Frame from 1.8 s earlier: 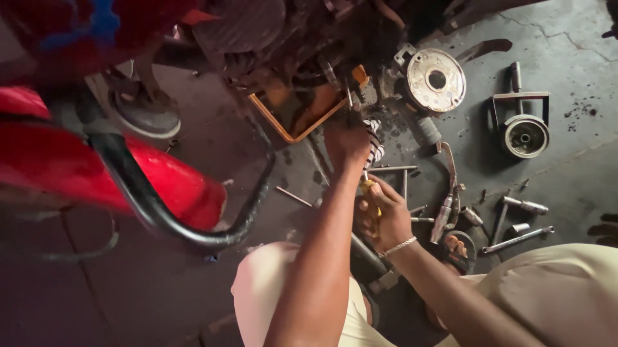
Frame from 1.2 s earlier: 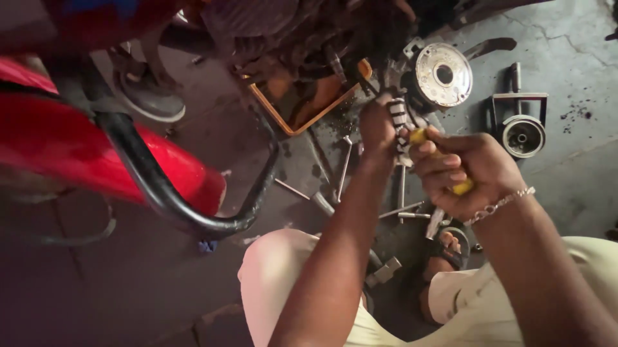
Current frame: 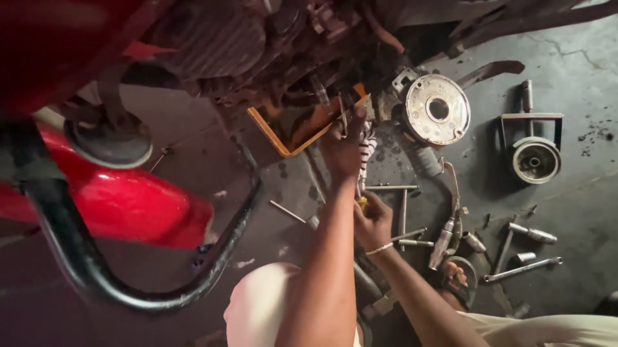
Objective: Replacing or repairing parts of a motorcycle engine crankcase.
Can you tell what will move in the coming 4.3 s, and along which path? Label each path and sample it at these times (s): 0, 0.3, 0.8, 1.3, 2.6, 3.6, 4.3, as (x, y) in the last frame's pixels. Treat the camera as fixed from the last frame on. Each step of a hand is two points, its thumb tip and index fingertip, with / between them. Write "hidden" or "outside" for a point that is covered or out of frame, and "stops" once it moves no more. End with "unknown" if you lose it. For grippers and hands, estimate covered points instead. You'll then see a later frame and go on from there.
yellow-handled screwdriver: (361, 200) (369, 190) (382, 189) (399, 189) (382, 189) (417, 219) (417, 219)
black-and-white striped rag: (367, 148) (370, 149) (380, 153) (389, 157) (374, 159) (364, 141) (348, 165)
left hand: (357, 110)/(352, 114) (363, 112)/(352, 111) (364, 106)/(339, 98) (365, 118)/(365, 126) (355, 122)/(354, 129) (338, 108)/(326, 96) (343, 122)/(316, 101)
right hand: (351, 202)/(355, 192) (366, 198)/(371, 187) (401, 174)/(407, 166) (394, 191)/(398, 181) (383, 192)/(382, 189) (380, 167)/(377, 159) (340, 120)/(323, 111)

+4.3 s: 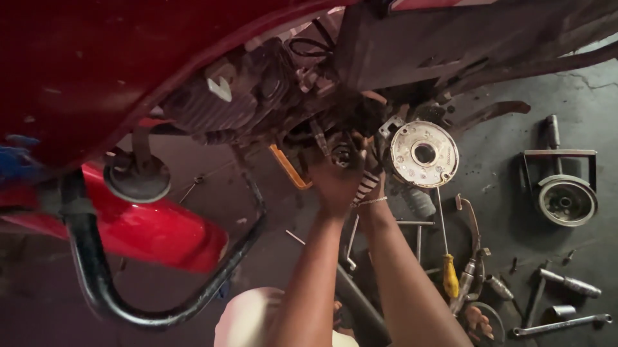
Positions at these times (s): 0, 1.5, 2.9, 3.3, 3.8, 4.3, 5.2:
black-and-white striped rag: (366, 185) (364, 186) (361, 179) (383, 198) (418, 191) (415, 177) (494, 159)
left hand: (361, 145)/(336, 127) (366, 153)/(352, 144) (357, 156)/(356, 146) (378, 159)/(373, 163) (383, 168)/(384, 162) (393, 168)/(388, 170) (390, 148)/(400, 163)
right hand: (365, 143)/(349, 135) (352, 146)/(344, 135) (375, 152)/(363, 145) (389, 188)/(377, 187) (411, 204)/(420, 178) (392, 189)/(412, 163) (489, 149)/(482, 146)

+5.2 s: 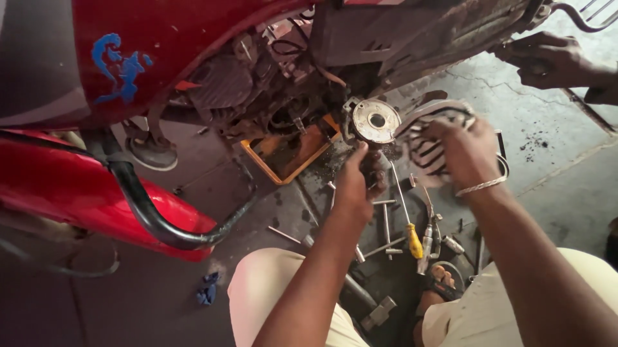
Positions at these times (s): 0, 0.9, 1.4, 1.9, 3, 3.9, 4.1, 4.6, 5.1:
black-and-white striped rag: (435, 138) (375, 192) (347, 167) (349, 165) (356, 167) (340, 132) (383, 150) (437, 111) (389, 127)
round metal stator plate: (376, 120) (376, 120) (376, 120) (376, 120) (376, 120) (364, 126) (361, 127) (368, 137) (371, 140)
left hand: (365, 146)/(375, 156) (364, 160)/(363, 166) (349, 152)/(339, 150) (349, 147)/(338, 148) (356, 146)/(349, 147) (378, 145)/(359, 132) (386, 146)/(360, 126) (382, 159)/(355, 129) (383, 163)/(359, 132)
right hand: (430, 131)/(425, 131) (381, 189)/(389, 183) (380, 155)/(390, 140) (380, 154)/(381, 152) (374, 158)/(379, 136) (345, 146)/(341, 126) (375, 155)/(373, 141) (430, 112)/(431, 93) (388, 126)/(397, 125)

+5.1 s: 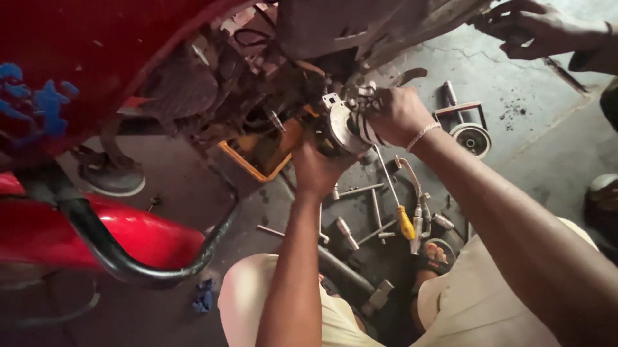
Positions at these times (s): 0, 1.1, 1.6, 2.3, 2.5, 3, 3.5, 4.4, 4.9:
black-and-white striped rag: (365, 111) (366, 112) (410, 141) (355, 111) (367, 148) (372, 146) (377, 144) (376, 169) (365, 172)
round metal stator plate: (346, 129) (333, 126) (340, 126) (335, 122) (337, 121) (337, 120) (343, 128) (334, 129) (331, 126)
left hand: (362, 150)/(334, 120) (351, 141)/(319, 109) (352, 147)/(311, 105) (343, 135)/(323, 104) (342, 136)/(321, 104) (346, 138)/(320, 108) (351, 139)/(316, 105) (352, 132)/(310, 103) (346, 132)/(307, 106)
right hand: (363, 110)/(372, 109) (373, 92)/(354, 101) (399, 124)/(386, 98) (335, 103)/(340, 100) (343, 95)/(347, 91) (340, 109)/(344, 99) (347, 107)/(358, 107) (353, 142)/(355, 136) (350, 137)/(353, 134)

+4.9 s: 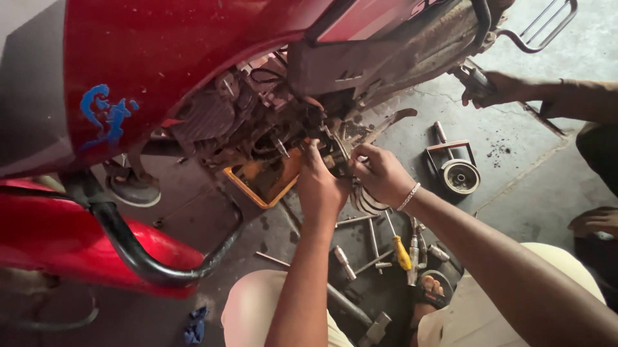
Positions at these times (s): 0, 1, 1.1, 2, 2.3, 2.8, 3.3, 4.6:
black-and-white striped rag: (367, 198) hidden hidden (401, 189) (397, 190) (394, 189) (385, 190) (365, 149)
round metal stator plate: (337, 154) (352, 158) (352, 158) (348, 157) (349, 156) (347, 156) (343, 158) (314, 146)
left hand: (351, 160)/(315, 136) (357, 159)/(328, 135) (358, 159)/(329, 134) (361, 167)/(322, 136) (365, 160)/(322, 134) (365, 154)/(323, 133) (362, 155)/(321, 134) (310, 171)/(313, 157)
right hand: (353, 164)/(356, 162) (360, 155)/(372, 151) (360, 154)/(375, 151) (379, 154)/(389, 153) (373, 156)/(370, 150) (367, 156)/(368, 150) (364, 156)/(364, 152) (342, 153)/(349, 140)

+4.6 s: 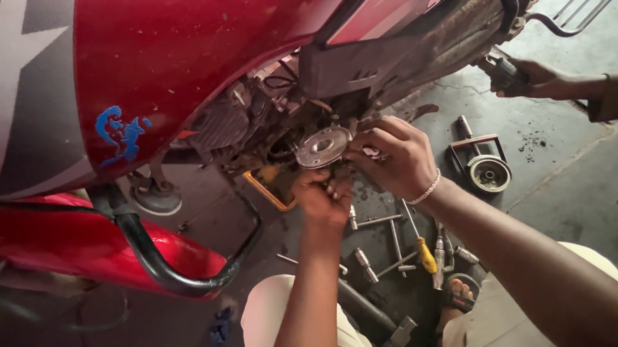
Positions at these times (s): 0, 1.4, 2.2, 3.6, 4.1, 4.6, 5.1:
black-and-white striped rag: (373, 152) (391, 183) (355, 199) (376, 152) (345, 179) (396, 158) (369, 173)
round metal stator plate: (323, 147) (350, 167) (328, 161) (342, 160) (333, 167) (353, 158) (347, 165)
left hand: (319, 173)/(323, 159) (346, 189)/(331, 151) (333, 181)/(324, 147) (350, 179)/(331, 145) (346, 161)/(328, 145) (369, 181)/(333, 138) (362, 169)/(338, 146)
right hand: (350, 156)/(356, 143) (362, 144)/(361, 136) (328, 152)/(337, 146) (382, 116)/(380, 118) (340, 161)/(332, 149) (383, 148)/(377, 136) (351, 154)/(352, 145)

